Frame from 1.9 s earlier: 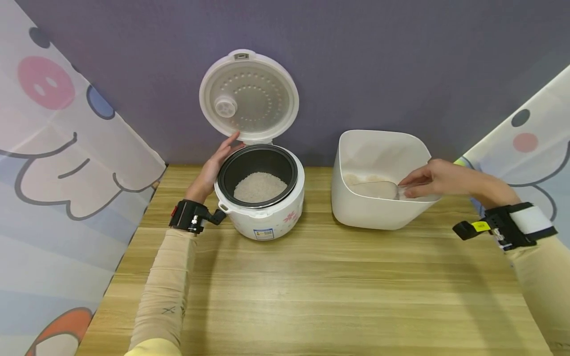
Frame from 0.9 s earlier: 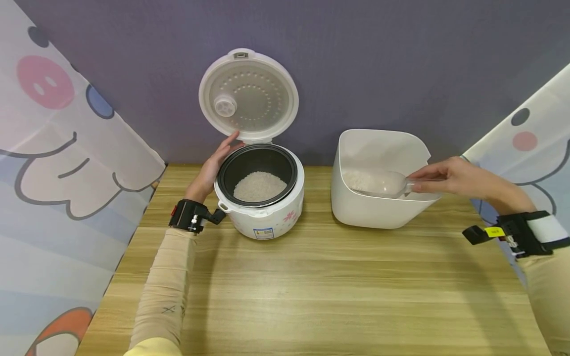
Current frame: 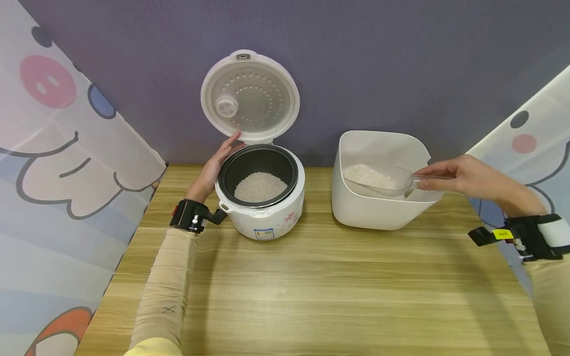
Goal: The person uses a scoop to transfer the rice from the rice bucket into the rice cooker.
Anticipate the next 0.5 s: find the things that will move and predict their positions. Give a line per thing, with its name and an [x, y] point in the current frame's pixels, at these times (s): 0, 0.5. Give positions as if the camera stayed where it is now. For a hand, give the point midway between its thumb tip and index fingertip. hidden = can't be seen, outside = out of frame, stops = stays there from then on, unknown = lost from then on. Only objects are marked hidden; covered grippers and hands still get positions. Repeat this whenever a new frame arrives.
clear plastic rice scoop: [395, 181] [389, 166]
right hand: [424, 182] [421, 167]

